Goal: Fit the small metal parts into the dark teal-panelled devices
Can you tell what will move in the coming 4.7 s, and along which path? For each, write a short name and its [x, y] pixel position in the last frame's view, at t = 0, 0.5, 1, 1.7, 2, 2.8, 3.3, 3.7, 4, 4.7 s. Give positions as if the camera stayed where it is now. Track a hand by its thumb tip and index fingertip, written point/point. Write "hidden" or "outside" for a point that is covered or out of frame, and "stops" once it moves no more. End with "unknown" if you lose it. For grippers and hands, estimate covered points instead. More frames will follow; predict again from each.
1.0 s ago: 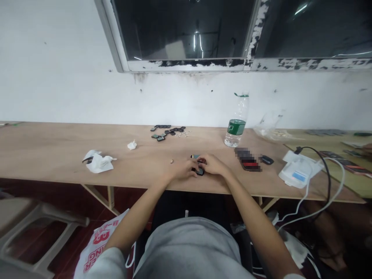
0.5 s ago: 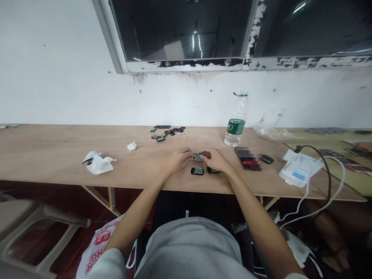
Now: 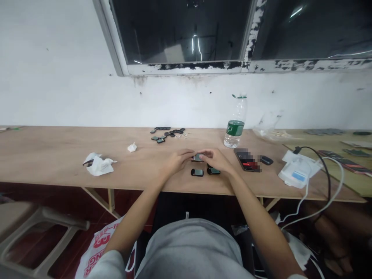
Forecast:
dark teal-panelled device: [198, 157] [198, 155] [198, 156] [198, 165] stops
small metal part: [172, 163] [172, 163] [172, 163] [172, 163] [172, 163] [173, 163] [173, 162] [174, 160] [180, 158] [192, 152]
left hand: [192, 158]/[197, 154] [185, 157]/[197, 152] [191, 157]/[198, 153] [169, 159]/[170, 160] [169, 164]/[172, 160] [172, 165]/[174, 159] [174, 162]/[174, 160] [178, 159]/[178, 157] [188, 156]/[190, 156] [187, 156]/[195, 155]
right hand: [199, 156]/[195, 153] [199, 153]/[196, 152] [198, 153]/[196, 152] [200, 163]/[198, 162] [201, 159]/[194, 158] [200, 160]/[196, 161] [203, 161]/[199, 161] [201, 162]/[197, 160] [198, 157]/[195, 155] [196, 155]/[193, 152]

